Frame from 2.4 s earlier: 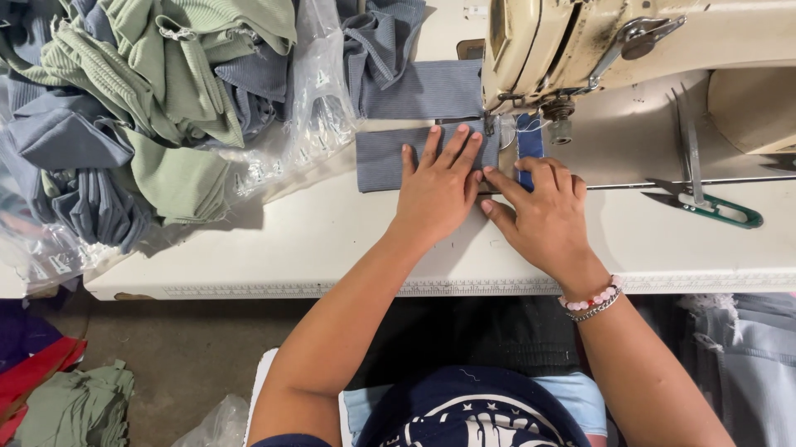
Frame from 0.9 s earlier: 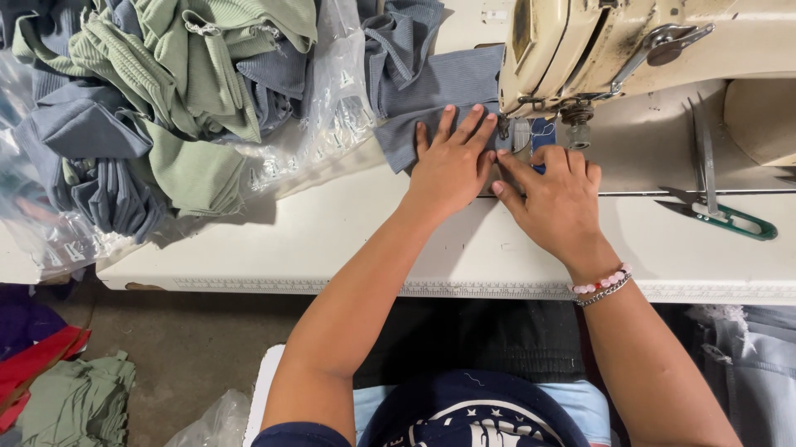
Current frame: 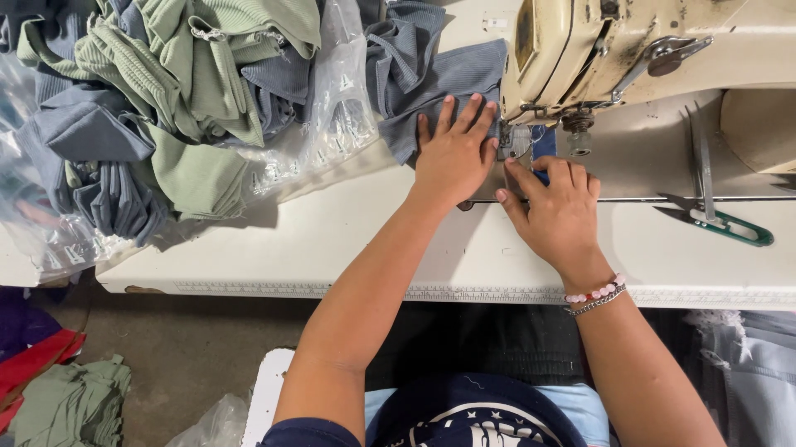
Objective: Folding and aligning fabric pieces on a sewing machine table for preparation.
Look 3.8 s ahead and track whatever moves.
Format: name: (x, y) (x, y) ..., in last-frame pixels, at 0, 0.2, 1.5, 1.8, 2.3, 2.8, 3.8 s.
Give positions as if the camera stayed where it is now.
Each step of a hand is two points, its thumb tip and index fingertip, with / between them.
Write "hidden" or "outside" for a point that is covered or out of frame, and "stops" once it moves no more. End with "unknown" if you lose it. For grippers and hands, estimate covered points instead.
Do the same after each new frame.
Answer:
blue-grey ribbed fabric piece: (438, 125) (438, 124) (473, 180) (479, 189) (481, 196) (481, 179) (474, 108)
left hand: (494, 141)/(492, 106) (494, 143)/(491, 108) (493, 189)/(467, 184) (491, 188)/(496, 152) (495, 219)/(487, 177) (492, 199)/(486, 155) (489, 124)/(483, 87)
right hand: (506, 192)/(511, 164) (505, 191)/(510, 165) (497, 217)/(500, 187) (503, 229)/(503, 210) (510, 258)/(505, 241) (506, 237)/(505, 221) (502, 181)/(506, 160)

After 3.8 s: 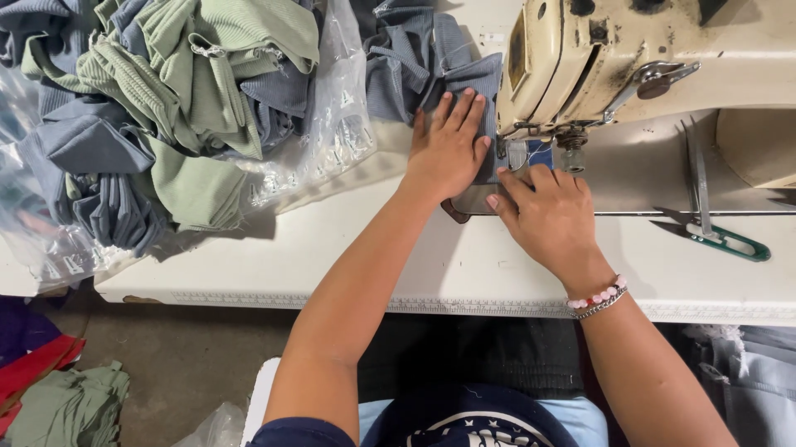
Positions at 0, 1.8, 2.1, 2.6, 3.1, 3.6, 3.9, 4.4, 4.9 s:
blue-grey ribbed fabric piece: (471, 122) (477, 103) (477, 100) (477, 101) (471, 99) (444, 162) stops
left hand: (486, 137)/(480, 101) (487, 145)/(487, 106) (486, 144)/(486, 107) (486, 142)/(487, 106) (481, 139)/(477, 105) (490, 188)/(496, 158) (485, 189)/(491, 157) stops

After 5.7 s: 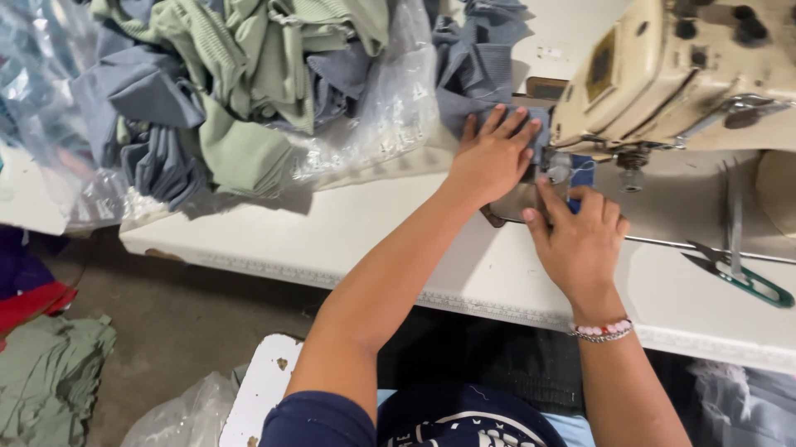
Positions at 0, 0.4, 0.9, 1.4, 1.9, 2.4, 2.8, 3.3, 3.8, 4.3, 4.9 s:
blue-grey ribbed fabric piece: (491, 124) (507, 112) (509, 113) (503, 120) stops
stack of blue-grey fabric pieces: (162, 161) (162, 161) (162, 161) (162, 161) (164, 137) (137, 86) outside (446, 157) (387, 151) (354, 207) (347, 217)
left hand: (528, 153)/(537, 124) (527, 140)/(532, 109) (527, 137)/(531, 105) (211, 183)/(108, 138) (206, 183)/(167, 159) (110, 64)/(104, 55) outside (433, 52)/(414, 8) (368, 93)/(377, 47) (284, 235)/(300, 218) (280, 214)/(283, 196)
right hand: (529, 213)/(542, 186) (528, 212)/(545, 190) (529, 211)/(549, 190) (531, 210)/(549, 188) (533, 212)/(550, 191) (533, 212)/(550, 191) (534, 214)/(551, 193) (525, 255)/(580, 183) (423, 203)/(417, 141) (380, 266)/(375, 214) (412, 200)/(400, 183)

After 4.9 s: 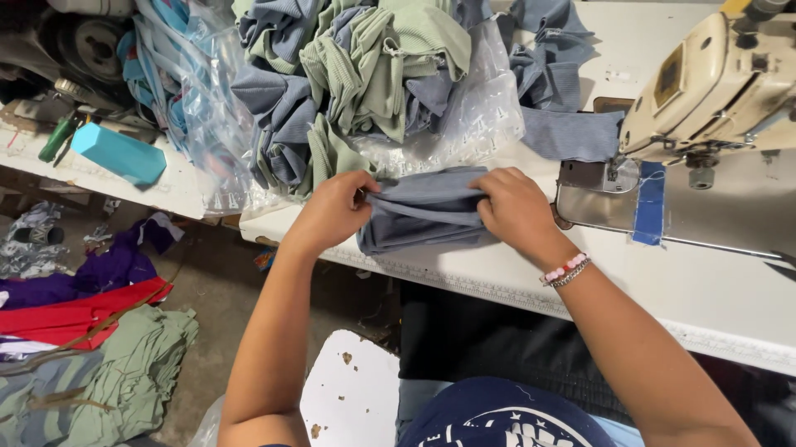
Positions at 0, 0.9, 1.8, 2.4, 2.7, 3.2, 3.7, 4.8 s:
blue-grey ribbed fabric piece: (425, 192) (438, 190) (562, 242) (559, 243) (564, 246) (565, 247) (568, 241) (545, 251)
metal tweezers: outside outside outside (700, 262) (664, 264) (650, 268) hidden (612, 236)
left hand: (375, 205)/(377, 191) (392, 201)/(386, 190) (592, 254)/(595, 214) (579, 248)/(566, 249) (581, 259)/(565, 252) (573, 247)/(565, 253) (588, 265)/(586, 246) (564, 227)/(585, 211)
right hand: (484, 202)/(474, 187) (484, 179)/(483, 168) outside (718, 278)/(716, 257) (673, 276)/(673, 265) (661, 281)/(655, 269) (614, 239)/(617, 233) (607, 248)/(606, 237)

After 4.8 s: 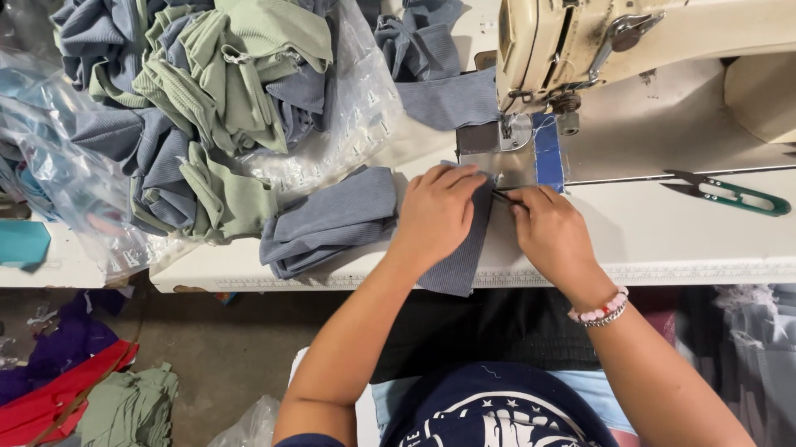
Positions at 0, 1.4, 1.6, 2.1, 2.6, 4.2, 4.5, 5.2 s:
blue-grey ribbed fabric piece: (458, 230) (433, 232) (434, 231) (449, 220) (449, 223) (455, 209) (452, 207) (448, 180)
metal tweezers: (512, 200) (475, 312) (476, 302) (481, 287) hidden (566, 261) (611, 222) (727, 122)
left hand: (468, 201)/(483, 180) (460, 219)/(460, 176) (468, 223)/(462, 176) (486, 208)/(477, 160) (486, 209)/(479, 158) (492, 188)/(477, 137) (439, 227)/(456, 218) (477, 201)/(493, 178)
right hand: (515, 210)/(510, 200) (476, 310)/(470, 307) (471, 298)/(468, 296) (474, 287)/(470, 290) (471, 294)/(469, 294) (587, 268)/(586, 273) (732, 137)/(753, 184) (502, 218)/(504, 190)

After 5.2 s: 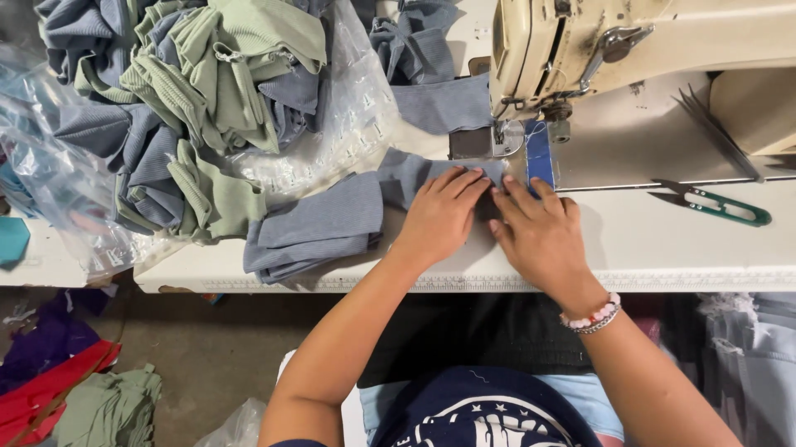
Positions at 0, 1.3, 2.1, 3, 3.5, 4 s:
blue-grey ribbed fabric piece: (442, 183) (435, 172) (436, 170) (436, 158) (436, 146) (436, 136)
left hand: (470, 204)/(486, 181) (484, 178)/(492, 152) (487, 178)/(484, 149) (486, 167)/(487, 136) (485, 150)/(486, 122) (484, 135)/(484, 105)
right hand: (494, 221)/(497, 194) (504, 183)/(504, 158) (504, 181)/(503, 167) (506, 176)/(502, 162) stops

